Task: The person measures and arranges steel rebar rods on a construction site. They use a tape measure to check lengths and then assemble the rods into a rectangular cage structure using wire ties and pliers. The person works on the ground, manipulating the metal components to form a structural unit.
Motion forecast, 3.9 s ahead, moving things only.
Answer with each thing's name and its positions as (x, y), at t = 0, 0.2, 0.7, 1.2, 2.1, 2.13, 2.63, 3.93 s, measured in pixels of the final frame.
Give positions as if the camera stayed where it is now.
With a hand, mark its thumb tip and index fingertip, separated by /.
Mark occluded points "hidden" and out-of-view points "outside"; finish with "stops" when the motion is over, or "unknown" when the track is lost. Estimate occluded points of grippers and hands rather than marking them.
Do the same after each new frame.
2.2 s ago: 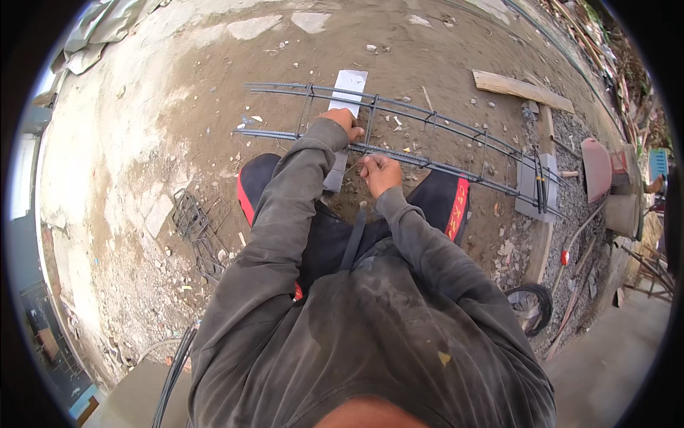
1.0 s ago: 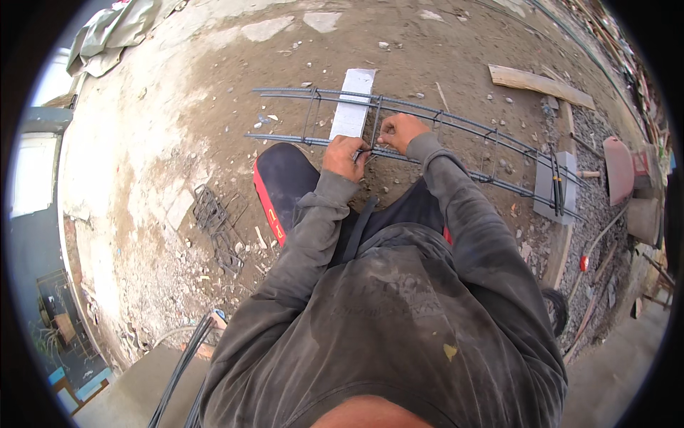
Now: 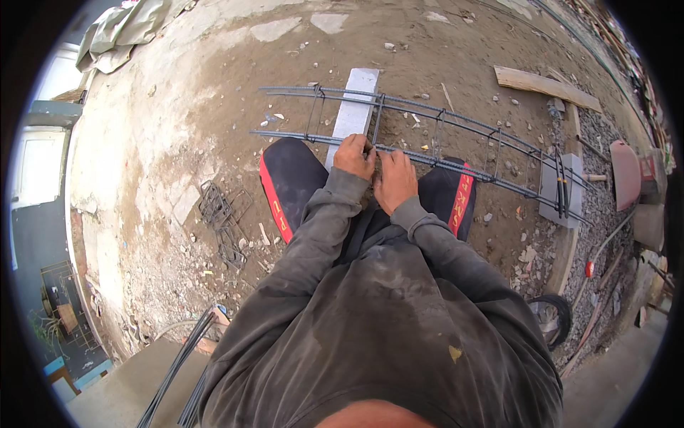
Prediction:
black and yellow pliers: (562, 187) (562, 187) (562, 187) (562, 187) (561, 175) (562, 175) (536, 196) (375, 191)
left hand: (373, 149)/(366, 147) (374, 155)/(368, 151) (373, 156)/(366, 150) (374, 157)/(364, 157) (383, 161)/(360, 148) (383, 160)/(361, 148) (372, 155)/(368, 167) (352, 194)/(354, 185)
right hand: (380, 178)/(382, 153) (380, 178)/(383, 158) (375, 182)/(382, 182) (355, 126)/(353, 120) (558, 183)/(570, 193) (558, 182)/(570, 193) (526, 199)/(526, 184) (362, 195)/(357, 181)

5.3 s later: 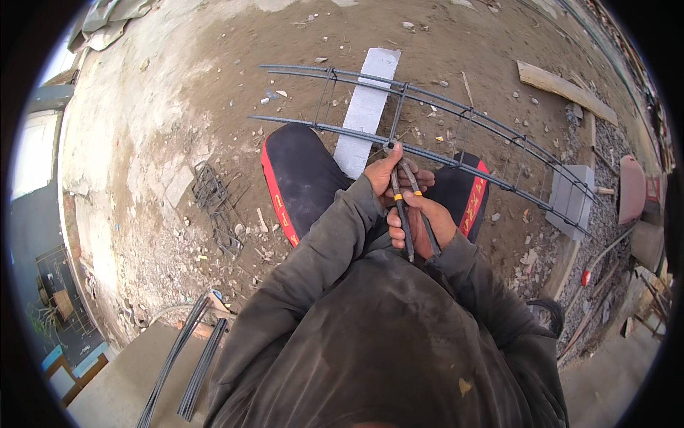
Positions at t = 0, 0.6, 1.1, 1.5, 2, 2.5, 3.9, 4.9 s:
black and yellow pliers: (407, 199) (398, 201) (388, 199) (390, 200) (387, 201) (385, 191) (395, 198) (366, 240)
left hand: (395, 142)/(415, 169) (400, 149)/(403, 168) (411, 156)/(401, 169) (396, 143)/(400, 164) (405, 154)/(402, 163) (405, 142)/(404, 162) (409, 164)/(414, 176) (367, 184)/(402, 212)
right hand: (406, 193)/(398, 205) (401, 215)/(388, 225) (369, 219)/(377, 225) (377, 223)/(378, 224) (365, 232)/(384, 228) (365, 225)/(374, 224) (376, 232)/(392, 224) (430, 87)/(440, 76)

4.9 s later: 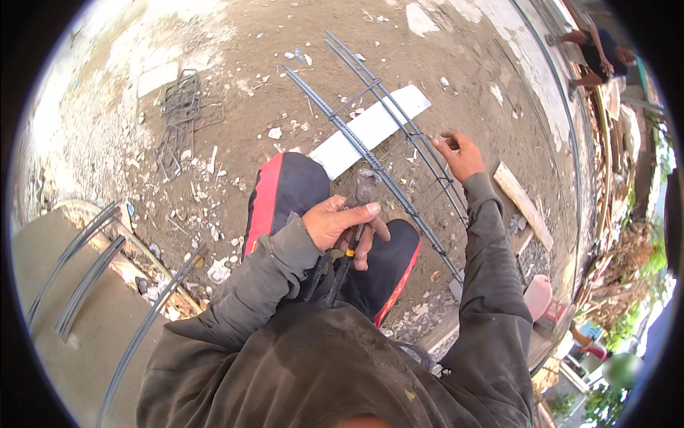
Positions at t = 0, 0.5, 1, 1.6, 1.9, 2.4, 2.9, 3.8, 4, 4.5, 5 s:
rectangular rebar cage: (419, 182) (453, 202) (557, 133) hidden hidden hidden hidden hidden hidden hidden hidden
black and yellow pliers: (346, 244) (339, 303) (149, 387) hidden hidden hidden hidden hidden (81, 315) (332, 383) (406, 351)
left hand: (376, 204)/(382, 237) (344, 240)/(372, 265) (109, 353)/(135, 354) (229, 400)/(247, 395) unknown
right hand: (438, 149)/(449, 144) (470, 207)/(473, 233) unknown

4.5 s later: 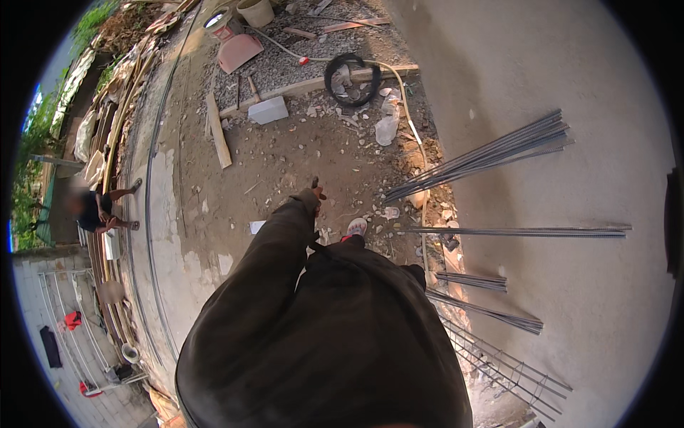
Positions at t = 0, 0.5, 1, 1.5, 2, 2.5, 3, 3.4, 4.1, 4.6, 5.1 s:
black and yellow pliers: (314, 190) (297, 176) (283, 163) (271, 153) (273, 105) (263, 99) (254, 91) (253, 61) (259, 115) (304, 23) (268, 93)
red tape measure: (303, 60) (303, 60) (303, 60) (303, 60) (303, 60) (308, 64) (264, 72) (256, 65) (245, 140) (151, 236) (204, 238)
left hand: (322, 187)/(327, 199) (329, 274)/(330, 285) (304, 254)/(309, 265) (273, 152)/(270, 157) (281, 101)/(276, 101) (269, 99)/(265, 96) (264, 85)/(261, 95) (264, 58)/(266, 65) (252, 130)/(267, 129) (319, 23)/(322, 25) (265, 101)/(273, 99)
right hand: (423, 304)/(423, 304) (448, 279)/(447, 280) (399, 208)/(403, 210) (333, 102)/(336, 101) (310, 63)/(317, 61) (308, 67)/(309, 61) (265, 64)/(262, 69) (249, 57)/(264, 48) (235, 132)/(258, 135) (169, 249)/(176, 247) (213, 243)/(211, 251)

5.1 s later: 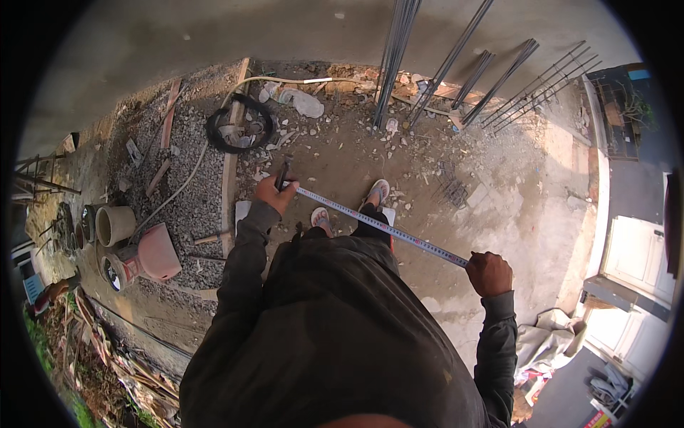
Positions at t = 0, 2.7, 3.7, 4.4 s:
black and yellow pliers: (280, 180) (339, 179) (376, 208) (390, 207)
red tape measure: (476, 266) hidden outside outside
left hand: (293, 184)/(289, 177) (350, 164)/(342, 176) (378, 191)/(379, 200) (390, 191)/(392, 204)

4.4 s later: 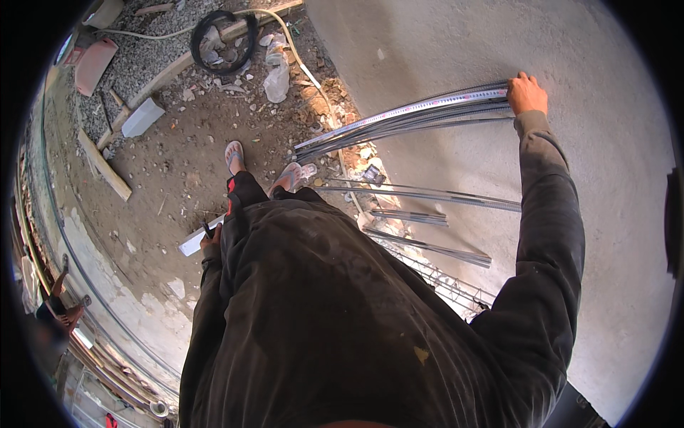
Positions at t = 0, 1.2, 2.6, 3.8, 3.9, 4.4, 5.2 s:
black and yellow pliers: (208, 234) (209, 230) hidden (318, 151) (325, 168) (305, 97) (300, 195)
red tape measure: (514, 91) (512, 91) (513, 169) (237, 282) (235, 293) (256, 419) (463, 415)
left hand: (219, 224)/(215, 233) (220, 223)/(215, 232) (255, 145)/(241, 148) (315, 167)/(306, 158) (323, 183)/(316, 175) (333, 104)/(324, 107) (301, 210)/(289, 203)
right hand: (516, 88)/(515, 86) (514, 85)/(512, 84) (495, 157)/(501, 159) (237, 281)/(236, 278) (236, 295)/(237, 291) (256, 418)/(258, 417) (468, 415)/(468, 415)

